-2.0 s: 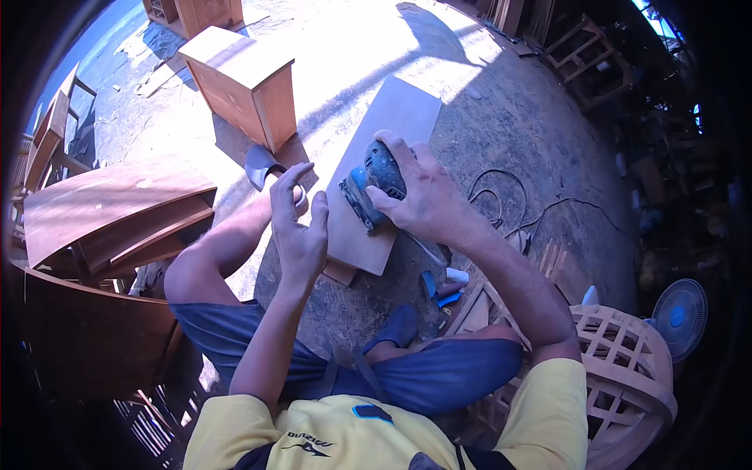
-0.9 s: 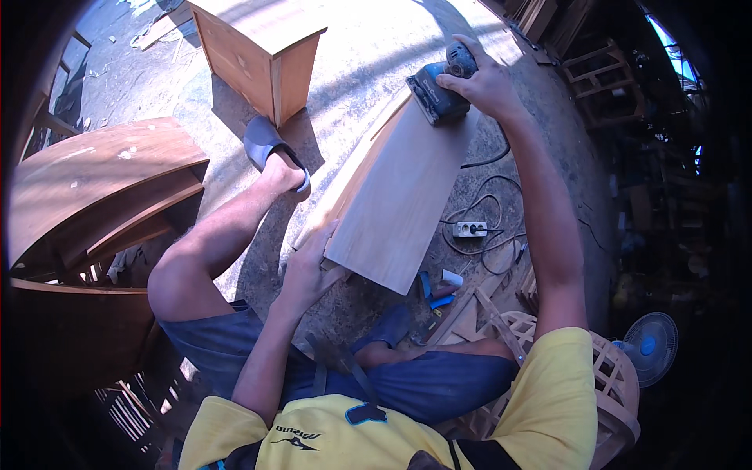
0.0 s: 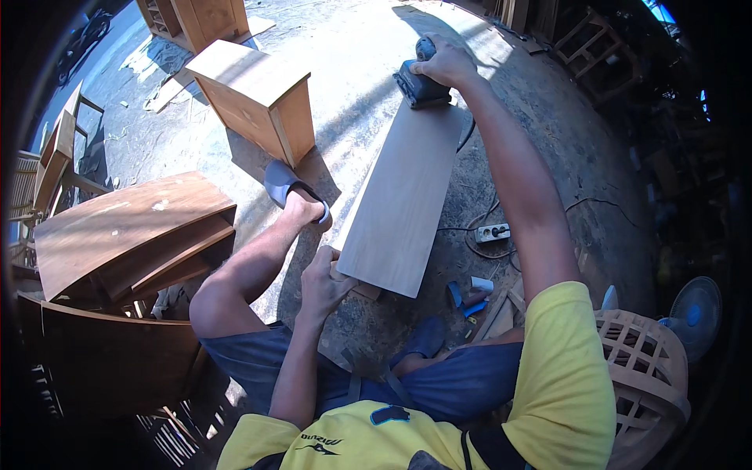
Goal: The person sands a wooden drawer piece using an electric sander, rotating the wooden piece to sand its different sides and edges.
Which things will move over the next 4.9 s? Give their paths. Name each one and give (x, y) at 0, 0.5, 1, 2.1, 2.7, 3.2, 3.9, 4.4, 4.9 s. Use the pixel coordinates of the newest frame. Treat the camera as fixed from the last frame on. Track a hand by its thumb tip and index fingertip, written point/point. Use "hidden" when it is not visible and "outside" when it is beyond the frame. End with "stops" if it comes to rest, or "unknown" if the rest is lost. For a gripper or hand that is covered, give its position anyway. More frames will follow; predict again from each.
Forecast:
blue electric palm sander: (423, 78) (346, 247) (436, 83) (422, 98) (415, 102) (441, 87) (436, 110) (371, 169) (402, 127)
left hand: (360, 276)/(340, 259) (355, 275)/(336, 259) (362, 272)/(344, 257) (363, 269)/(341, 258) (364, 265)/(343, 251) (368, 262)/(347, 247) (362, 273)/(337, 259) (359, 279)/(332, 266) (366, 273)/(343, 258)
right hand: (410, 68)/(423, 32) (352, 274)/(318, 208) (427, 73)/(451, 46) (429, 90)/(436, 56) (419, 91)/(423, 53) (443, 75)/(451, 45) (434, 102)/(453, 66) (373, 186)/(372, 122) (405, 123)/(412, 74)

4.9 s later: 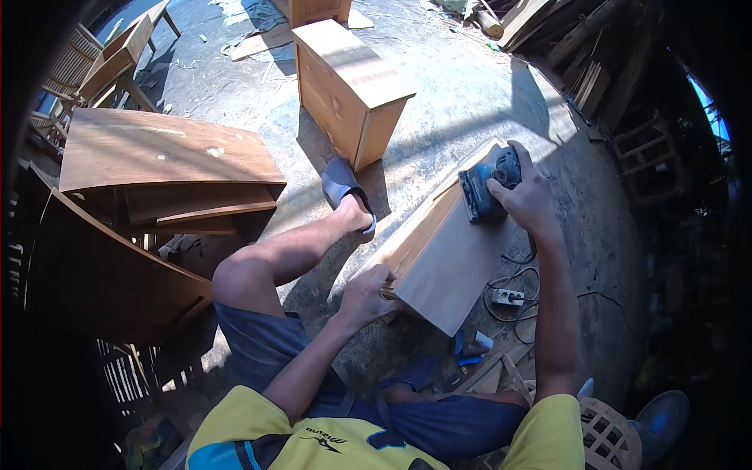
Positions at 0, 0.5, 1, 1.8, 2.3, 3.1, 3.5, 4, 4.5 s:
blue electric palm sander: (489, 186) (510, 163) (469, 253) (503, 262) (504, 201) (489, 193) (510, 155) (416, 286) (480, 156)
wooden drawer with metal slide: (449, 249) (456, 246) (445, 226) (460, 240) (452, 247) (449, 244) (463, 244) (462, 230) (453, 247)
right hand: (494, 183)/(513, 143) (513, 157)/(532, 125) (474, 261)/(493, 204) (503, 270)/(533, 222) (509, 200)/(534, 157) (491, 196)/(511, 147) (511, 146)/(533, 116) (424, 293)/(437, 231) (479, 150)/(497, 110)

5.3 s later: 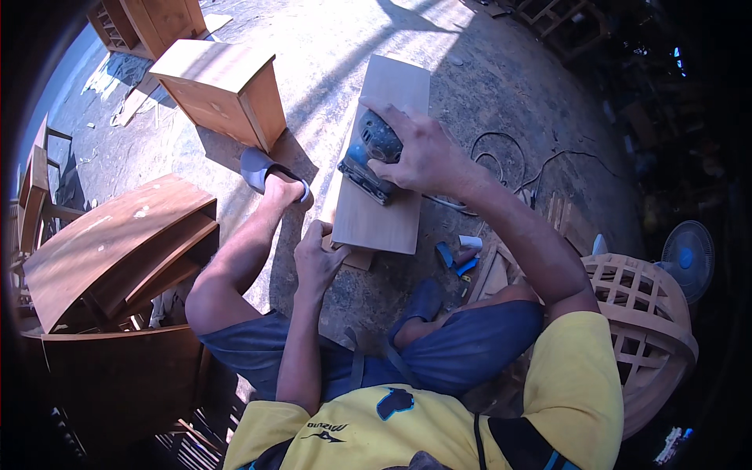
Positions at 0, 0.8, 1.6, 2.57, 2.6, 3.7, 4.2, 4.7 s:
blue electric palm sander: (371, 156) (377, 184) (411, 96) (401, 193) (396, 200) (383, 74) (383, 65) (373, 117)
left hand: (348, 244)/(332, 231) (333, 249)/(325, 219) (360, 156)/(345, 128) (341, 181)/(355, 167) (341, 183)/(355, 169) (364, 219)/(351, 180) (357, 224)/(347, 182) (356, 224)/(347, 182)
right hand: (379, 164)/(366, 103) (380, 193)/(379, 128) (408, 90)/(425, 46) (398, 201)/(423, 136) (397, 202)/(424, 137) (375, 60)/(401, 21) (377, 55)/(401, 21) (380, 114)/(392, 62)

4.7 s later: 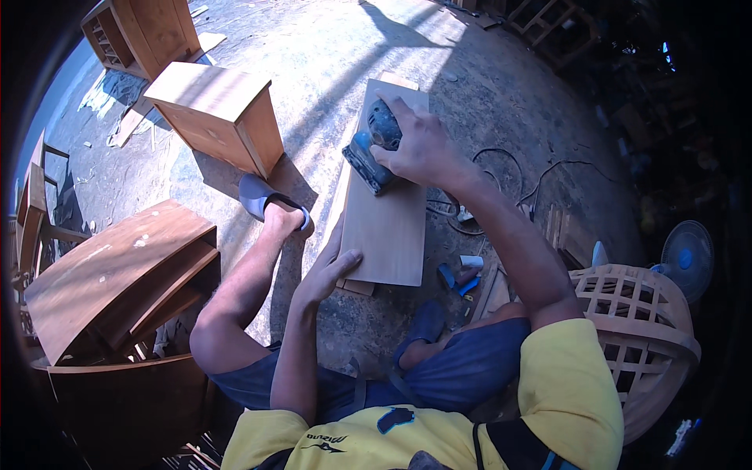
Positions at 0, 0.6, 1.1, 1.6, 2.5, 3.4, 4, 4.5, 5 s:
blue electric palm sander: (374, 147) (409, 88) (415, 94) (412, 123) (408, 159) (416, 229) (490, 300) (486, 290) (515, 285)
wooden drawer with metal slide: (385, 194) (385, 190) (389, 189) (387, 188) (385, 189) (380, 188) (370, 187) (358, 183) (342, 196)
left hand: (360, 256)/(349, 212) (357, 255)/(345, 216) (358, 251)/(350, 215) (356, 254)/(347, 216) (358, 254)/(346, 214) (330, 198)/(326, 178) (422, 178)/(390, 125) (396, 106)/(356, 70) (376, 107)/(329, 61)
right hand: (380, 144)/(391, 89) (402, 78)/(422, 43) (411, 86)/(432, 53) (411, 117)/(432, 75) (410, 161)/(426, 104) (417, 232)/(429, 168) (489, 308)/(528, 268) (484, 301)/(518, 262) (509, 295)/(546, 264)

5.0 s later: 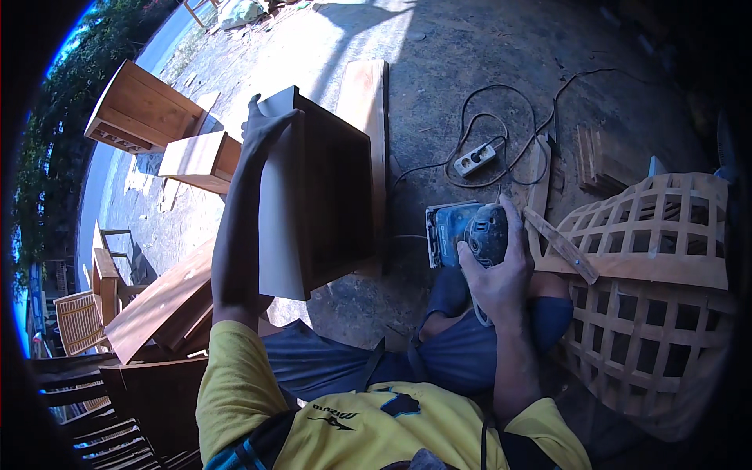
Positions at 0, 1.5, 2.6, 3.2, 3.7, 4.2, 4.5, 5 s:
blue electric palm sander: (466, 235) (291, 244) (243, 240) (254, 256) (258, 261) (234, 245) (256, 265) (262, 269)
wooden drawer with metal slide: (311, 194) (306, 186) (293, 173) (288, 186) (302, 189) (305, 184) (311, 182) (302, 195)
left hand: (299, 113)/(256, 96) (341, 242)/(264, 230) (335, 239)/(277, 214) (327, 237)/(265, 221) (338, 241)/(268, 227) (341, 240)/(275, 214) (341, 239)/(281, 219) (338, 241)/(272, 227)
right hand: (465, 248)/(505, 197) (310, 246)/(260, 189) (252, 246)/(218, 201) (268, 262)/(225, 213) (275, 265)/(226, 225) (245, 248)/(204, 215) (287, 282)/(226, 261) (281, 274)/(231, 229)

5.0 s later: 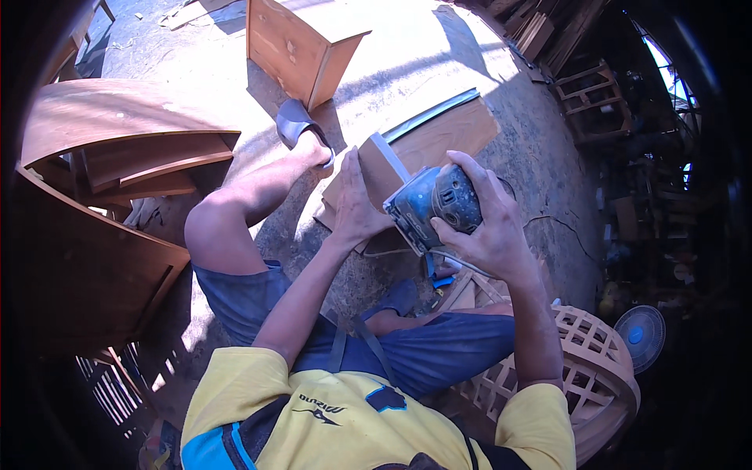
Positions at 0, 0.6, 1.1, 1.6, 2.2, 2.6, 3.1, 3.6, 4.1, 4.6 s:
blue electric palm sander: (432, 206) (407, 139) (422, 161) (433, 181) (421, 209) (442, 171) (493, 125) (459, 156) (436, 157) (454, 141)
left hand: (409, 213)/(350, 148) (405, 212)/(360, 144) (405, 212)/(363, 146) (408, 213)/(351, 147) (400, 209)/(353, 146) (400, 215)/(348, 146) (399, 224)/(348, 146) (395, 214)/(347, 138) (407, 213)/(356, 133) (404, 210)/(366, 138)
right hand: (441, 222)/(453, 153) (422, 132)/(431, 82) (436, 160)/(440, 105) (435, 194)/(451, 125) (417, 235)/(413, 172) (443, 182)/(466, 121) (494, 123)/(512, 91) (460, 162)/(481, 114) (443, 163)/(455, 107) (457, 145)/(475, 96)

